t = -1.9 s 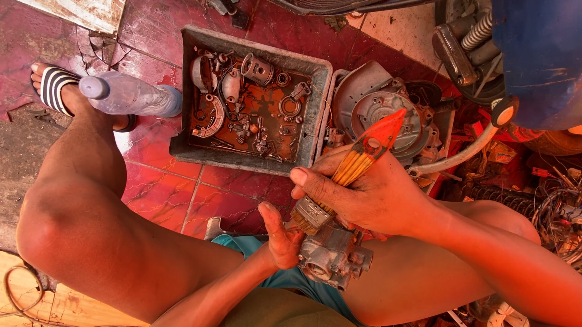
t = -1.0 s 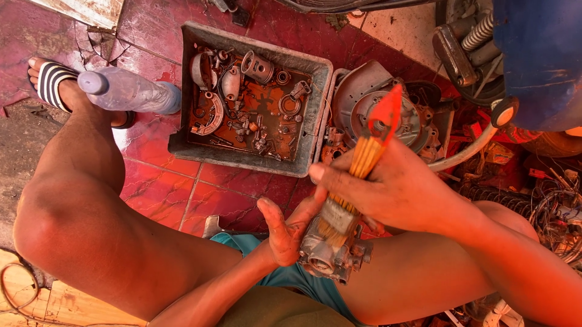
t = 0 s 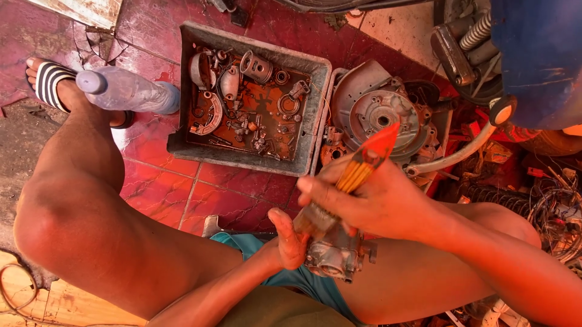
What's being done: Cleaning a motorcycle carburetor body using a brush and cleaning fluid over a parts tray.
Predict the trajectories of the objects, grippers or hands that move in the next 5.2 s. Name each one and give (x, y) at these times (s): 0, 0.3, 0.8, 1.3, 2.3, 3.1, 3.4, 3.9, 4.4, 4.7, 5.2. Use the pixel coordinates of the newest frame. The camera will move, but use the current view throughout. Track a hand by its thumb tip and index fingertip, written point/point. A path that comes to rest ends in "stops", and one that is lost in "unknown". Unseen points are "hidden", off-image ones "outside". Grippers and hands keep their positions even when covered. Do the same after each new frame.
paintbrush with red-tipped yellow handle: (350, 180) (349, 179) (347, 176) (342, 181) (358, 178) (340, 183) (337, 185) (340, 177) stops
left hand: (262, 215)/(347, 229) (263, 212)/(351, 209) (266, 214)/(350, 190) (267, 218)/(340, 191) (267, 223)/(350, 203) (259, 209)/(332, 208) (266, 204)/(328, 194) (269, 206)/(328, 190) (264, 204)/(336, 209) (270, 208)/(332, 201) (268, 201)/(326, 187)
right hand: (311, 191)/(310, 207) (309, 185)/(311, 198) (308, 184)/(317, 200) (304, 186)/(312, 199) (311, 179)/(309, 193) (297, 191)/(299, 214) (298, 195)/(301, 215) (297, 185)/(301, 213) (299, 177)/(302, 204) (300, 188)/(301, 217) (299, 181)/(302, 199)

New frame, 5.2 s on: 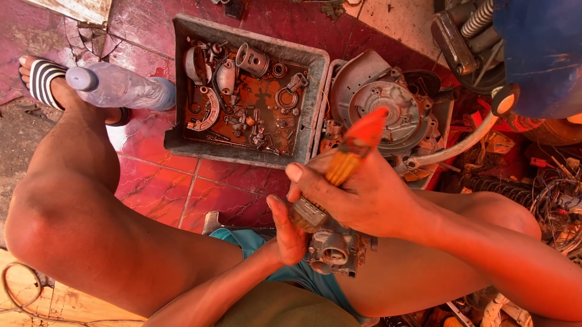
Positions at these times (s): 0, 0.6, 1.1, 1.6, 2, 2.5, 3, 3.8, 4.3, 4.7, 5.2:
grey metal carburetor body: (337, 249) (336, 243) (326, 219) (319, 197) (315, 202) (313, 207) (313, 211) (319, 216) (320, 216) (318, 212) (316, 210)
paintbrush with red-tipped yellow handle: (338, 173) (337, 171) (334, 153) (323, 132) (305, 144) (300, 150) (303, 150) (334, 138) (310, 145) (313, 146) (309, 141)
left hand: (267, 198)/(326, 183) (269, 195)/(329, 170) (258, 176)/(320, 163) (251, 159)/(305, 146) (247, 158)/(294, 153) (243, 159)/(305, 136) (241, 163)/(306, 145) (250, 175)/(305, 158) (256, 168)/(309, 155) (259, 168)/(297, 160) (250, 163)/(286, 164)
right hand: (296, 178)/(299, 196) (293, 181)/(295, 203) (294, 155)/(294, 180) (285, 131)/(285, 160) (282, 139)/(284, 169) (281, 150)/(287, 179) (275, 157)/(288, 177) (291, 142)/(292, 164) (286, 154)/(294, 176) (282, 151)/(307, 169) (282, 147)/(309, 168)

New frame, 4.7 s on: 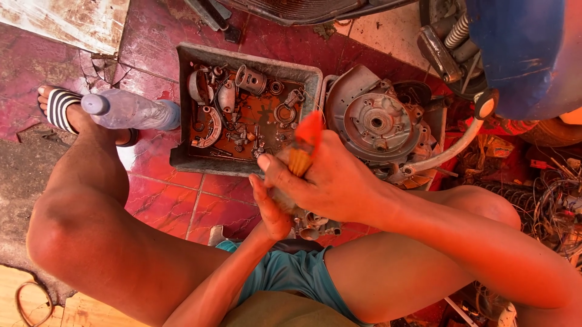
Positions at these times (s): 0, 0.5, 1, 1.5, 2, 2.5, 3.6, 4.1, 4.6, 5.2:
grey metal carburetor body: (315, 223) (314, 220) (307, 224) (309, 223) (314, 216) (317, 214) (318, 214) (316, 212) (314, 209) (311, 206)
paintbrush with red-tipped yellow handle: (297, 162) (293, 157) (286, 177) (294, 172) (301, 158) (301, 158) (298, 146) (297, 150) (309, 144) (319, 151)
left hand: (255, 181)/(293, 172) (248, 177)/(283, 176) (251, 180)/(273, 162) (247, 172)/(277, 181) (250, 175)/(292, 156) (262, 181)/(283, 163) (254, 183)/(311, 164) (252, 182)/(308, 159) (247, 180)/(303, 155) (241, 181)/(304, 156)
right hand: (268, 168)/(293, 183) (268, 164)/(295, 182) (270, 187)/(305, 198) (270, 180)/(293, 193) (268, 166)/(271, 174) (271, 159)/(282, 173) (278, 147)/(306, 164) (278, 152)/(309, 165) (286, 148)/(318, 165) (293, 143)/(313, 157)

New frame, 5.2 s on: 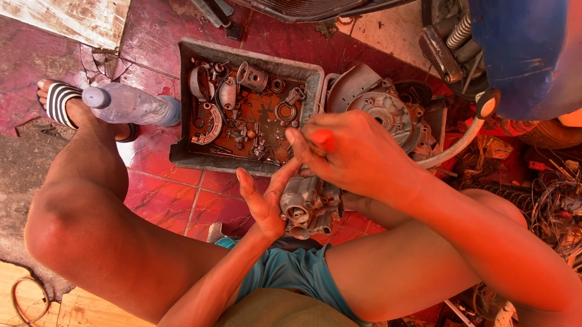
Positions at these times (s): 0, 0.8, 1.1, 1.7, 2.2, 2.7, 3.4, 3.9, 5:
grey metal carburetor body: (310, 204) (306, 202) (308, 207) (304, 213) (305, 211) (312, 212) (305, 198) (298, 177) (314, 170)
paintbrush with red-tipped yellow handle: (319, 148) (395, 100) (347, 116) (410, 78) (380, 111) (324, 143) (315, 162) (334, 167) (436, 153)
left hand: (241, 179)/(304, 155) (237, 179)/(312, 136) (240, 192)/(314, 140) (230, 188)/(317, 135) (234, 185)/(308, 147) (271, 184)/(319, 161) (258, 166)/(309, 173) (280, 151)/(293, 142) (319, 191)/(335, 184)
right hand: (293, 140)/(313, 154) (344, 93)/(328, 120) (316, 114)/(325, 129) (364, 60)/(345, 95) (327, 111)/(311, 134) (293, 143)/(300, 160) (288, 160)/(317, 178) (290, 154)/(284, 164) (410, 124)/(381, 134)

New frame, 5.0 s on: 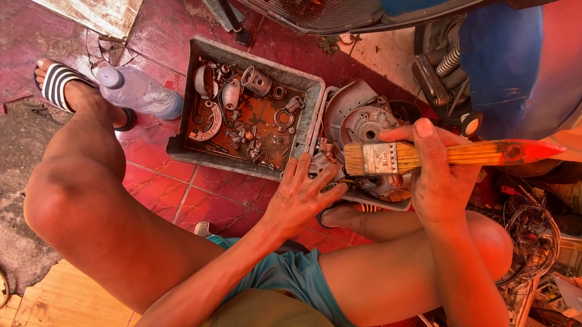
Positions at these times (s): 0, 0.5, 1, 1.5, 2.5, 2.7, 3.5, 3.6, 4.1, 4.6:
grey metal carburetor body: (320, 168) (322, 168) (321, 170) (322, 167) (317, 175) (317, 175) (300, 163) (299, 163) (291, 159) (280, 151)
paintbrush with red-tipped yellow handle: (446, 154) (432, 159) (390, 170) (386, 165) (408, 177) (405, 177) (400, 176) (390, 175) (346, 174) (321, 192)
left hand: (321, 189)/(340, 183) (322, 191)/(344, 181) (326, 193)/(343, 182) (330, 190)/(341, 180) (327, 187)/(331, 162) (325, 185)/(334, 161) (322, 172)/(306, 144) (321, 169)/(303, 143) (272, 139)/(277, 134) (259, 142)/(265, 136)
right hand: (425, 126)/(395, 135) (398, 132)/(372, 142) (354, 150)/(342, 151) (353, 139)/(348, 138) (380, 141)/(361, 139) (378, 141)/(358, 138) (374, 144)/(354, 142) (362, 144)/(343, 146) (323, 149)/(307, 151) (300, 172)/(289, 174)

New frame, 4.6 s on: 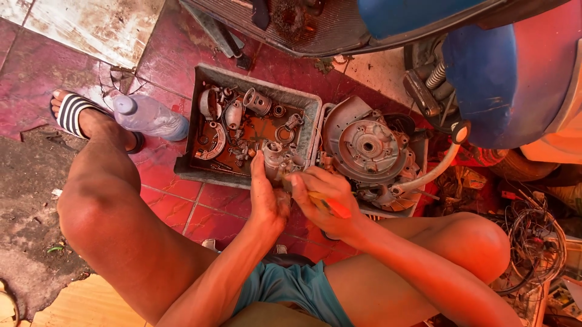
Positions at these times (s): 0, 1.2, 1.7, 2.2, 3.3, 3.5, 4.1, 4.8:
grey metal carburetor body: (278, 162) (303, 162) (316, 165) (316, 164) (326, 165) (328, 166) (330, 168) (334, 172)
paintbrush with red-tipped yellow handle: (316, 195) (328, 215) (365, 237) (364, 227) (355, 225) (359, 225) (359, 222) (355, 227)
left hand: (258, 154)/(263, 149) (293, 158)/(298, 143) (289, 147)/(319, 142) (260, 152)/(297, 133) (258, 154)/(312, 131) (260, 156)/(311, 135) (259, 157)/(317, 136) (264, 161)/(317, 142)
right hand: (295, 177)/(285, 180) (309, 199)/(319, 208) (332, 213)/(316, 207) (333, 206)/(320, 198) (328, 205)/(318, 204) (332, 204)/(318, 204) (331, 202)/(322, 205) (323, 205)/(312, 214)

